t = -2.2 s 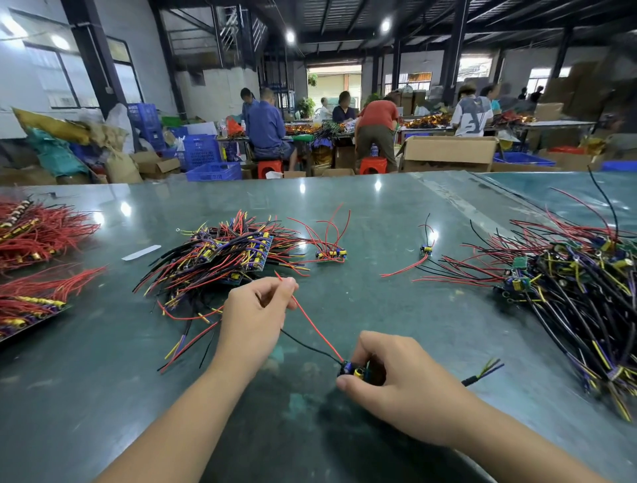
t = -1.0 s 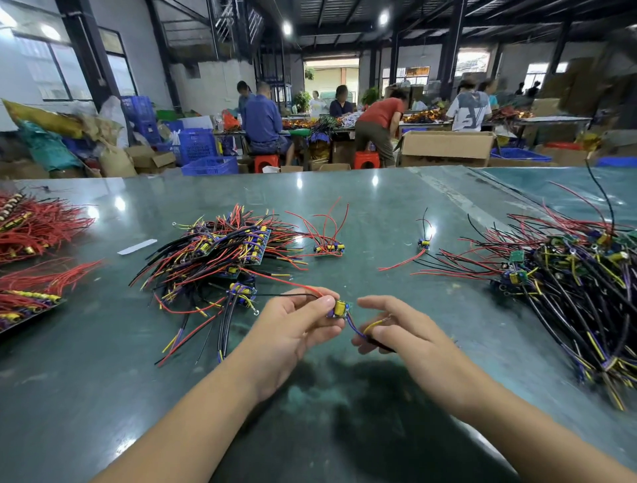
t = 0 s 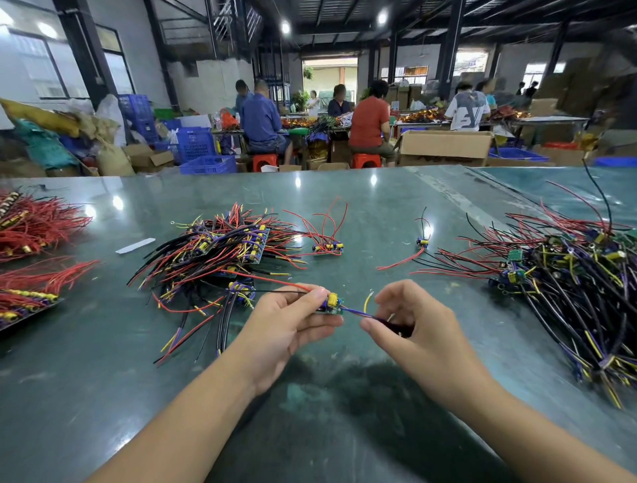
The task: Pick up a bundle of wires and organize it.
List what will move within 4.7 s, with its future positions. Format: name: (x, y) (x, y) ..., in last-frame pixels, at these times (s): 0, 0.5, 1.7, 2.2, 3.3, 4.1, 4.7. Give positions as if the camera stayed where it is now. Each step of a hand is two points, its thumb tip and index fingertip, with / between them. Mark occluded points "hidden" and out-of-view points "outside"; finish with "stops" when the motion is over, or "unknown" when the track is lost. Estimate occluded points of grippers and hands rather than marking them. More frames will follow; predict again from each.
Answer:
small circuit board with black cable and red wires: (331, 303) (336, 304) (346, 322) (344, 310) (327, 309) (308, 313) (293, 307)
left hand: (326, 292)/(331, 294) (328, 293)/(337, 297) (341, 311)/(346, 313) (334, 299)/(342, 298) (349, 305)/(349, 307) (323, 304)/(329, 306) (305, 296)/(310, 298)
right hand: (361, 322)/(373, 308) (356, 329)/(359, 349) (365, 346)/(357, 347) (369, 331)/(368, 337) (357, 316)/(359, 322) (359, 326)/(395, 344) (352, 329)/(410, 350)

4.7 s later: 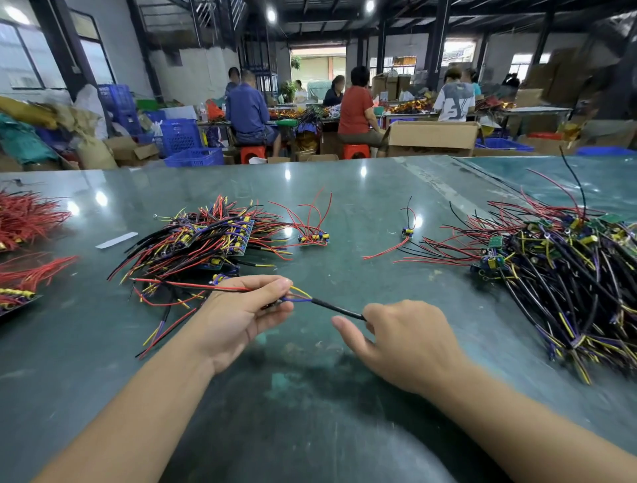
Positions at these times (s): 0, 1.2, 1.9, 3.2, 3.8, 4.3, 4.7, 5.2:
small circuit board with black cable and red wires: (276, 297) (291, 300) (297, 297) hidden hidden hidden hidden hidden
small circuit board with thin red and black leads: (407, 233) (407, 233) (407, 233) (407, 233) (355, 223) (299, 220) stops
small circuit board with black cable and red wires: (225, 281) (225, 281) (225, 281) (225, 281) (225, 281) (237, 274) (336, 322) (335, 298)
small circuit board with black cable and red wires: (216, 280) (216, 280) (216, 280) (216, 280) (216, 280) (226, 271) (324, 317) (325, 301)
left hand: (287, 286)/(293, 288) (303, 288)/(313, 289) (296, 282)/(317, 286) (210, 251)/(222, 233) (163, 249)/(167, 225) (230, 283)/(239, 263) (306, 302)/(318, 292) (326, 297)/(333, 294)
right hand: (334, 317)/(391, 336) (335, 324)/(379, 334) (351, 298)/(380, 315) (391, 279)/(390, 266) (348, 247)/(338, 253) (351, 278)/(331, 271) (333, 302)/(325, 296) (338, 296)/(333, 286)

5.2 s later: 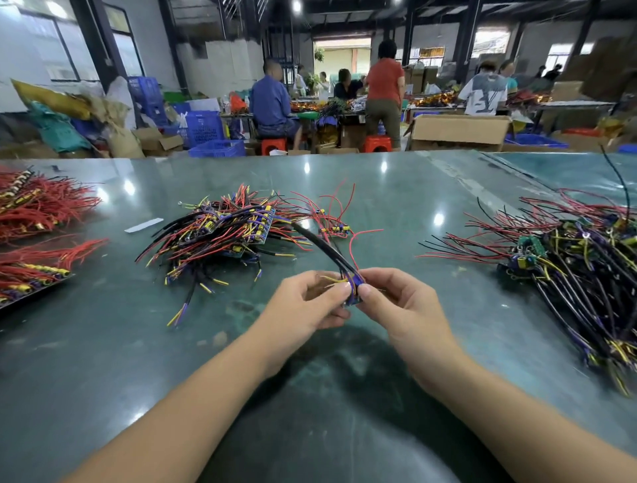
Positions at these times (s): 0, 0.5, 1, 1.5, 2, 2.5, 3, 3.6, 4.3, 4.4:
small circuit board with black cable and red wires: (355, 290) (355, 293) (356, 300) (357, 314) (387, 290) (355, 310) (339, 290) (332, 294) (345, 280) (360, 256)
small circuit board with black cable and red wires: (345, 292) (344, 295) (344, 302) (343, 315) (246, 276) (250, 281) stops
left hand: (346, 288)/(353, 286) (342, 294)/(353, 286) (343, 307)/(355, 289) (351, 325)/(355, 308) (253, 274)/(242, 260) (353, 294)/(362, 285) (319, 265)/(328, 264) (282, 247)/(291, 251) (252, 229)/(259, 234) (273, 231)/(288, 238)
right hand: (358, 288)/(353, 278) (354, 294)/(366, 281) (349, 300)/(350, 301) (356, 313)/(349, 315) (381, 278)/(369, 279) (345, 309)/(346, 307) (358, 312)/(348, 311) (356, 308)/(358, 320) (367, 299)/(366, 307) (379, 280)/(370, 286)

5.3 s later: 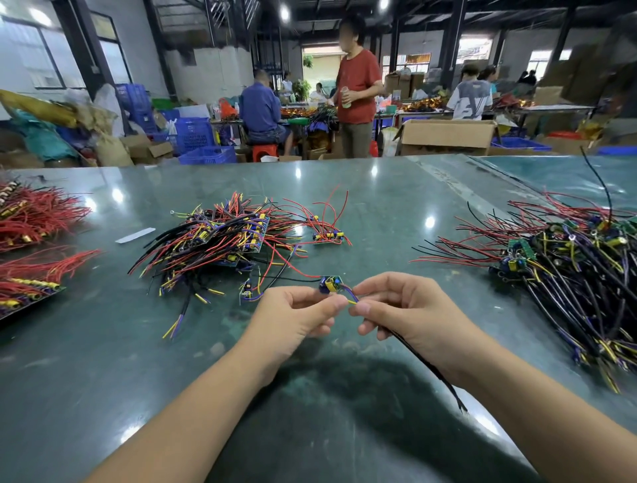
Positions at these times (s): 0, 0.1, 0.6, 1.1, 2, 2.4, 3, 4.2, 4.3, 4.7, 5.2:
small circuit board with black cable and red wires: (331, 285) (329, 279) (315, 283) (314, 294) (311, 291) (306, 294) (300, 289) (324, 296) (329, 298) (345, 306) (324, 310)
left hand: (348, 302)/(350, 303) (343, 298)/(347, 286) (333, 287)/(331, 282) (337, 301)/(325, 292) (338, 292)/(339, 287) (330, 292)/(329, 291) (317, 287)/(317, 281) (283, 249)/(325, 287) (258, 242)/(303, 281) (283, 254)/(297, 267) (244, 240)/(269, 253)
right hand: (353, 306)/(351, 297) (352, 307)/(348, 296) (348, 305)/(357, 327) (350, 307)/(352, 305) (346, 295)/(352, 314) (351, 294)/(358, 306) (349, 304)/(404, 323) (356, 306)/(363, 323) (362, 310)/(369, 331) (376, 312)/(388, 332) (353, 325)/(359, 349)

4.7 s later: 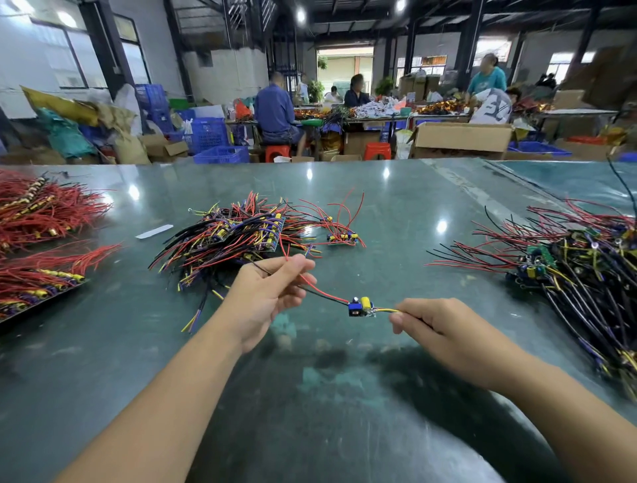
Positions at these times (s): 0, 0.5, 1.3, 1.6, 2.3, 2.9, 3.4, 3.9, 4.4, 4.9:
small circuit board with black cable and red wires: (360, 307) (340, 310) (526, 213) hidden hidden hidden hidden hidden hidden hidden
small circuit board with black cable and red wires: hidden hidden hidden hidden (292, 273) (361, 308) (329, 280) (325, 278) (331, 285) (321, 337)
left hand: (301, 254)/(314, 267) (262, 239)/(287, 252) (243, 246)/(254, 238) (247, 247)/(258, 237) (306, 272)/(312, 248) (363, 314)/(368, 294) (314, 262)/(321, 271) (298, 253)/(292, 250) (243, 244)/(240, 253) (281, 231)/(297, 220)
right hand: (392, 314)/(403, 335) (369, 327)/(373, 350) (557, 238)/(556, 254) (555, 267)/(563, 259) (382, 310)/(369, 307) (375, 301)/(366, 307) (375, 300)/(367, 295) (375, 300)/(364, 295) (378, 302)/(369, 298) (370, 321)/(337, 303)

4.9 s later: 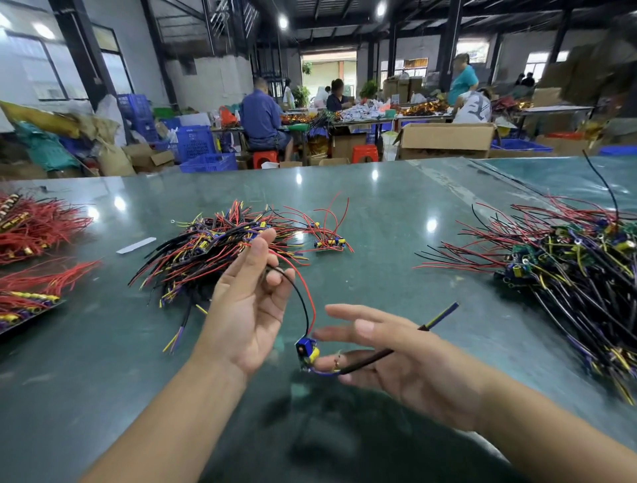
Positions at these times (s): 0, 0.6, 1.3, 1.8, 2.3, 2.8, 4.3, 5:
small circuit board with black cable and red wires: (308, 352) (335, 342) (335, 343) (349, 319) (335, 303) (334, 302) (320, 300) (331, 293)
left hand: (262, 243)/(278, 231) (269, 251)/(279, 255) (260, 264)/(278, 273) (278, 253)/(290, 273) (327, 290)/(341, 294) (373, 327)/(361, 286) (350, 299)/(355, 286) (349, 295)/(360, 285)
right hand: (356, 332)/(323, 314) (325, 345)/(323, 362) (330, 349)/(340, 368) (339, 321)/(342, 349) (358, 305)/(359, 317) (362, 295)/(370, 302) (367, 309)/(362, 301) (388, 302)/(388, 287)

